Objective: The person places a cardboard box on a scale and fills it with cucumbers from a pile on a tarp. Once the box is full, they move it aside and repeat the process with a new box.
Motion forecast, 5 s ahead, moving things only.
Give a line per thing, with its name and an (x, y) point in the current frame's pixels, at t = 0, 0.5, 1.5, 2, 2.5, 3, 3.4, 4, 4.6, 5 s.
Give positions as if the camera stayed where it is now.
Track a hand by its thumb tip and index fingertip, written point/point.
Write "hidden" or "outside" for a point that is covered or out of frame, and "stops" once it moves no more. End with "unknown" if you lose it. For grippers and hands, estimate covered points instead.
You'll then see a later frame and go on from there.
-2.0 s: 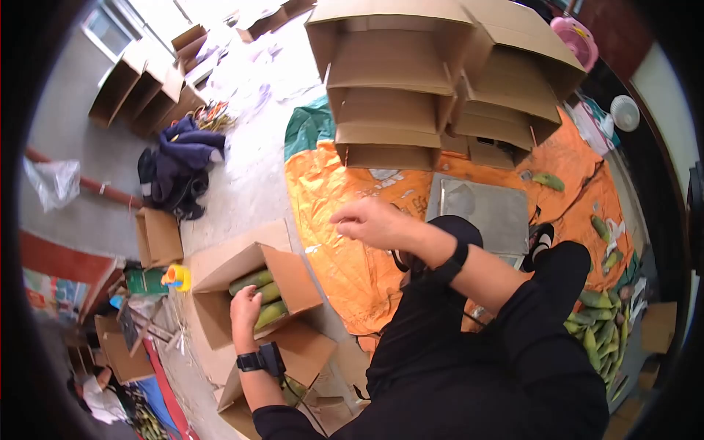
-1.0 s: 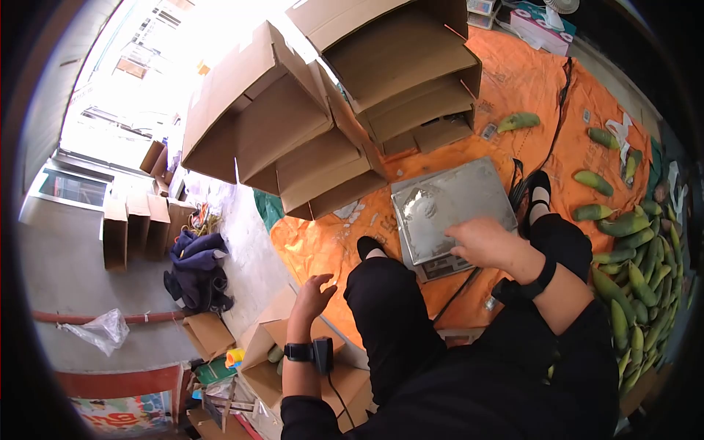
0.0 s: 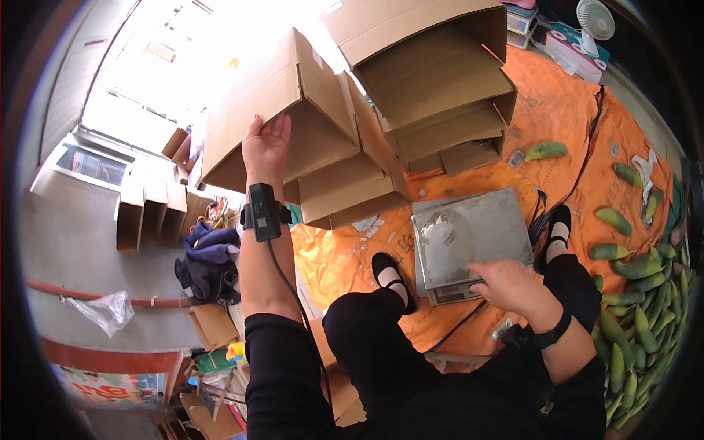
open cardboard box: (280, 115) (234, 159) (450, 213) (469, 213) (469, 216) (470, 215) (464, 217) stops
left hand: (252, 117)/(262, 114) (228, 235)/(227, 214) (431, 296)/(437, 288) (443, 296)/(445, 291) (419, 271)/(417, 259) (453, 273)/(453, 260) (468, 270)/(470, 260) (472, 255)/(472, 245) (496, 268)/(491, 254) (496, 276)/(490, 262)
right hand: (475, 289)/(473, 272) (490, 258)/(486, 240) (582, 189)/(575, 176) (560, 209)/(560, 190) (568, 212)/(569, 196) (635, 229)/(632, 212) (605, 289)/(606, 285) (548, 372)/(546, 372) (548, 376)/(551, 370) (576, 366)/(582, 359)

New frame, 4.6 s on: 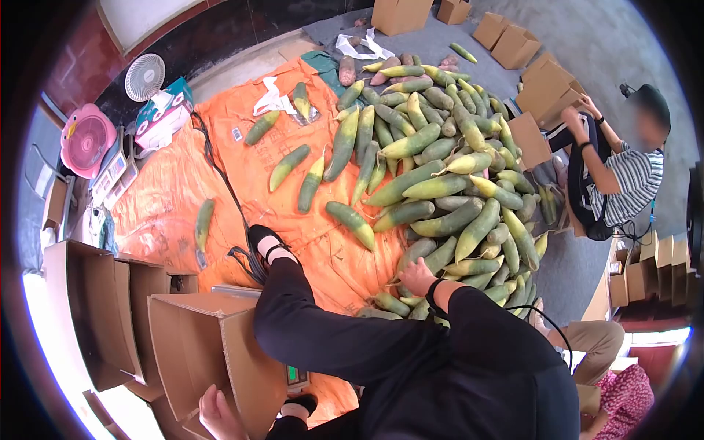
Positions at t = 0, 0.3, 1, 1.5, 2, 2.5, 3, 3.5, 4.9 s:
green radish with thin root: hidden hidden hidden (192, 237) (220, 316) (223, 319) (258, 364) (254, 341) (260, 340)
left hand: (219, 395)/(213, 389) (220, 403)/(215, 397) (233, 418)/(225, 410) (260, 405)/(252, 401) (257, 406)/(256, 398) (256, 405)/(254, 398) (261, 410)/(259, 402) (261, 405)/(260, 397) (264, 406)/(253, 396)
right hand: (409, 282)/(406, 276) (403, 257)/(398, 247) (366, 260)/(363, 256) (150, 339)/(134, 328) (207, 377)/(208, 375) (235, 391)/(237, 392) (223, 363)/(222, 355) (214, 363)/(211, 354) (243, 228)/(241, 222)

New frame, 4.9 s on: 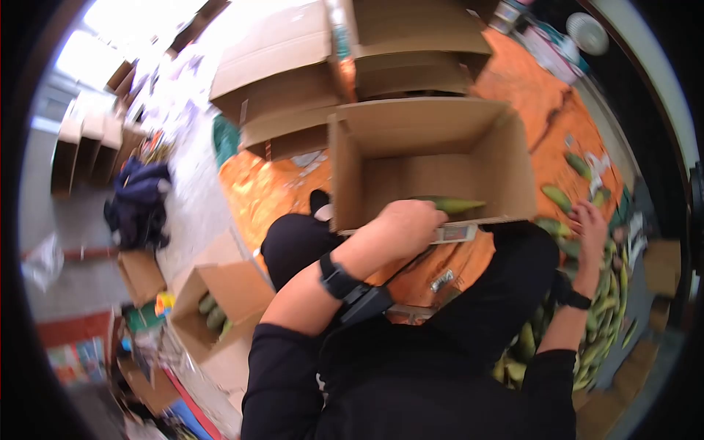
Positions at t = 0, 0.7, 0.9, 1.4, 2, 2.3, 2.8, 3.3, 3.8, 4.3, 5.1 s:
green radish with long root: hidden hidden hidden hidden hidden hidden (606, 164) (430, 104) (438, 186) (415, 205) (418, 211)
green and yellow radish: (553, 228) (553, 228) (553, 228) (553, 228) (553, 228) (553, 228) (553, 228) (553, 228) (553, 228) (553, 228) (543, 252)
left hand: (433, 238)/(436, 222) (432, 213)/(442, 197) (431, 202)/(441, 186) (436, 201)/(433, 183) (438, 208)/(431, 190) (439, 210)/(435, 188) (448, 209)/(445, 175) (437, 151)/(410, 98) (419, 215)/(424, 174) (414, 222)/(427, 202) (427, 199)/(436, 174)
right hand: (581, 207)/(579, 201) (488, 330)/(486, 330) (516, 322)/(515, 321) (539, 324)/(545, 318) (507, 323)/(506, 326) (527, 313)/(519, 318) (597, 211)/(593, 188) (430, 183)/(432, 140) (567, 210)/(567, 200) (502, 313)/(503, 311) (510, 264)/(516, 268)

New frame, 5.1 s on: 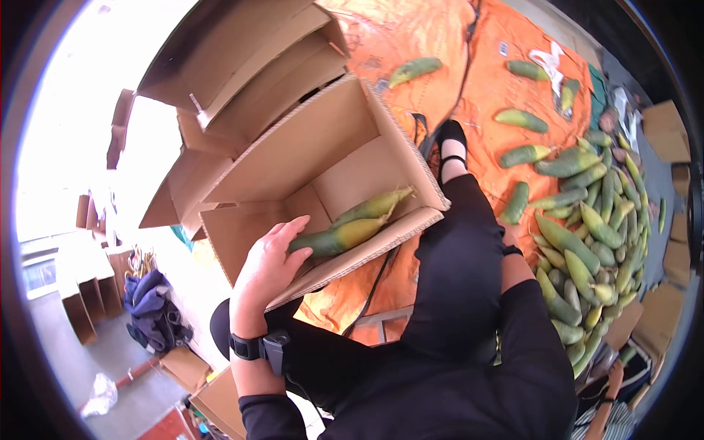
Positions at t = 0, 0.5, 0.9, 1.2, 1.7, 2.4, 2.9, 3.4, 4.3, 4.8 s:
green and yellow radish: (515, 205) (513, 210) (526, 163) (322, 195) (310, 239) (330, 234) (318, 230) (317, 225) (310, 224) (310, 224)
pale green radish: hidden hidden hidden hidden hidden hidden (528, 180) (528, 180) (556, 181) (481, 93)
left hand: (304, 251)/(304, 216) (297, 254)/(293, 222) (279, 252)/(263, 210) (271, 250)/(220, 196) (291, 262)/(284, 221) (305, 257)/(310, 222) (298, 250)/(296, 215) (300, 252)/(299, 216) (289, 253)/(284, 218) (284, 254)/(278, 220)
right hand: (494, 219)/(504, 218) (520, 214)/(515, 217) (548, 194)/(537, 173) (344, 216)/(349, 163) (399, 173)/(387, 149) (496, 288)/(497, 286) (499, 271)/(500, 266) (500, 253)/(499, 249) (604, 165)/(594, 174) unknown

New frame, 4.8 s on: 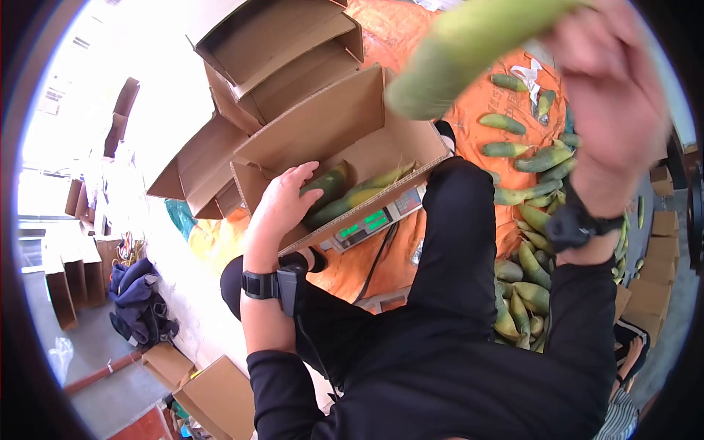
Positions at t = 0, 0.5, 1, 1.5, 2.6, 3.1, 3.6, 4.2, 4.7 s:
pale green radish: (473, 49) (384, 127) (349, 162) stops
large curved green radish: (523, 194) (523, 194) (523, 194) (523, 194) (561, 118) (380, 118) (352, 160) (363, 179) (363, 179)
green radish with yellow tip: hidden hidden hidden hidden hidden hidden hidden (504, 270) (517, 255)
left hand: (316, 192)/(313, 163) (324, 201)/(324, 171) (338, 203)/(343, 176) (346, 207)/(348, 197) (332, 171)/(321, 129) (347, 186)/(307, 117) (320, 196)/(311, 155) (334, 194)/(337, 170) (395, 241)/(402, 225)
right hand: (620, 24)/(621, 52) (361, 130)/(363, 136) (510, 154)/(508, 154) (487, 206)/(489, 198) (568, 128)/(583, 114) (415, 112)/(404, 83) (515, 175)/(517, 169) (483, 287)/(492, 271) (521, 245)/(536, 232)

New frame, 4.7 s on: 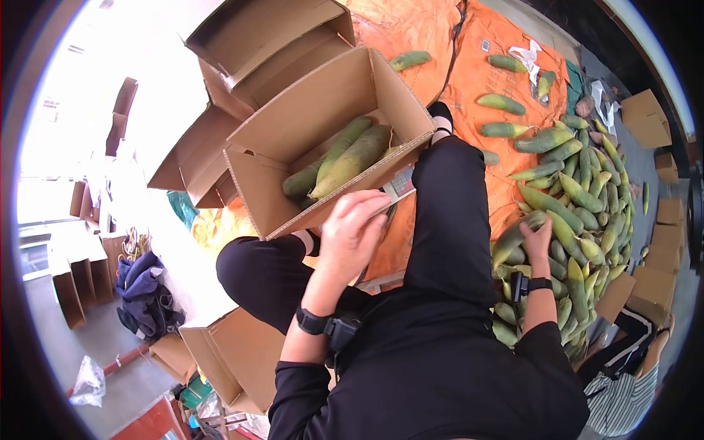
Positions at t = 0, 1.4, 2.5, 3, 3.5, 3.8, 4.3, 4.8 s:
green radish with yellow tip: (517, 236) (320, 125) (335, 123) stops
thick green radish: hidden hidden hidden (563, 156) (392, 113) (314, 119) (336, 136) (338, 137)
left hand: (381, 217)/(387, 200) (300, 161)/(279, 128) (320, 191)/(325, 181) (329, 195)/(328, 174) (347, 197)/(310, 137) (298, 181)/(273, 148) (301, 165)/(295, 142) (305, 186)/(302, 173)
right hand: (521, 225)/(536, 213) (496, 207)/(497, 200) (483, 264)/(497, 258) (567, 160)/(590, 151) (378, 156)/(383, 96) (483, 114)/(481, 96) (490, 230)/(494, 222) (465, 268)/(467, 262)

